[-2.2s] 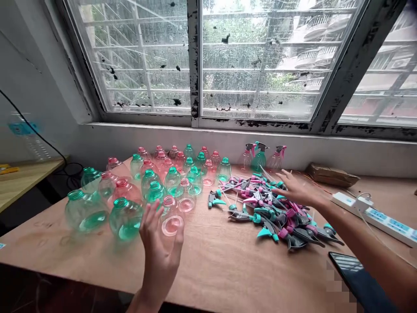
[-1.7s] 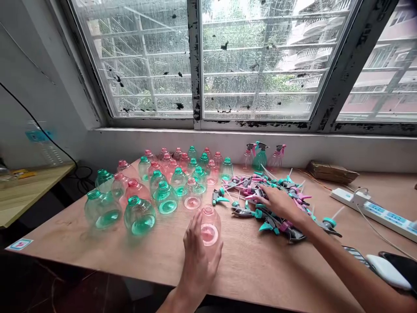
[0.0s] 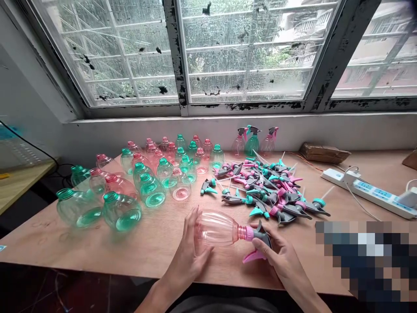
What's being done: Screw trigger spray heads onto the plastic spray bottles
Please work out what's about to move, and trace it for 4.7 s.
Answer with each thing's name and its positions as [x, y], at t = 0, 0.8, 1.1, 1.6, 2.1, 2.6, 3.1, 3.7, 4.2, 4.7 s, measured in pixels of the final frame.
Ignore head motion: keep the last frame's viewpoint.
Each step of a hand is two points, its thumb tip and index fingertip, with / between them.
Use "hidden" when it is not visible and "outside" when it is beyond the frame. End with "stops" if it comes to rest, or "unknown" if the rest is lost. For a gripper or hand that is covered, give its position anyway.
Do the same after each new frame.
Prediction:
clear pink plastic bottle: [218, 230] [223, 230] [222, 232] [220, 234] [221, 235] [222, 236] stops
pink and grey trigger spray head: [259, 239] [266, 243] [266, 244] [266, 245] stops
left hand: [211, 241]/[201, 208] [212, 245]/[201, 208] [213, 245]/[204, 209] [214, 248]/[203, 211] [216, 255]/[202, 213] [216, 256]/[203, 211] stops
right hand: [254, 237]/[253, 226] [249, 242]/[251, 231] [248, 242]/[250, 235] [248, 245]/[249, 235] [248, 247]/[251, 241] stops

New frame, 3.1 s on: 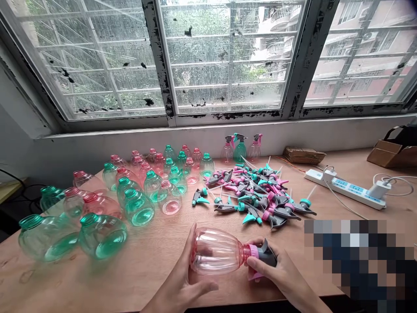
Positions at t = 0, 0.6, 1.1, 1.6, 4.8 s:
right hand: [246, 258]/[247, 250] [247, 259]/[247, 251] [247, 259]/[246, 253] [246, 258]/[246, 252] [248, 264]/[250, 259]

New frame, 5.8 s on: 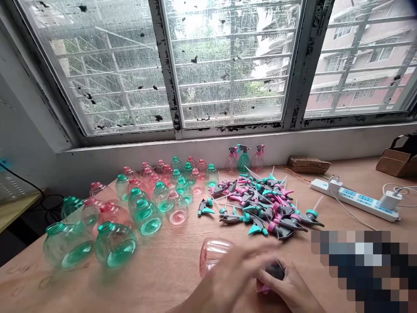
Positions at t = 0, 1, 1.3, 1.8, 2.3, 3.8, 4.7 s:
clear pink plastic bottle: [220, 257] [226, 263] [228, 262] stops
left hand: [235, 292]/[231, 248] [223, 293]/[208, 236] [225, 295]/[202, 233] [227, 297]/[202, 234] [224, 287]/[203, 234] [224, 287]/[204, 234] [223, 286]/[208, 235]
right hand: [257, 270]/[257, 266] [255, 264]/[255, 259] stops

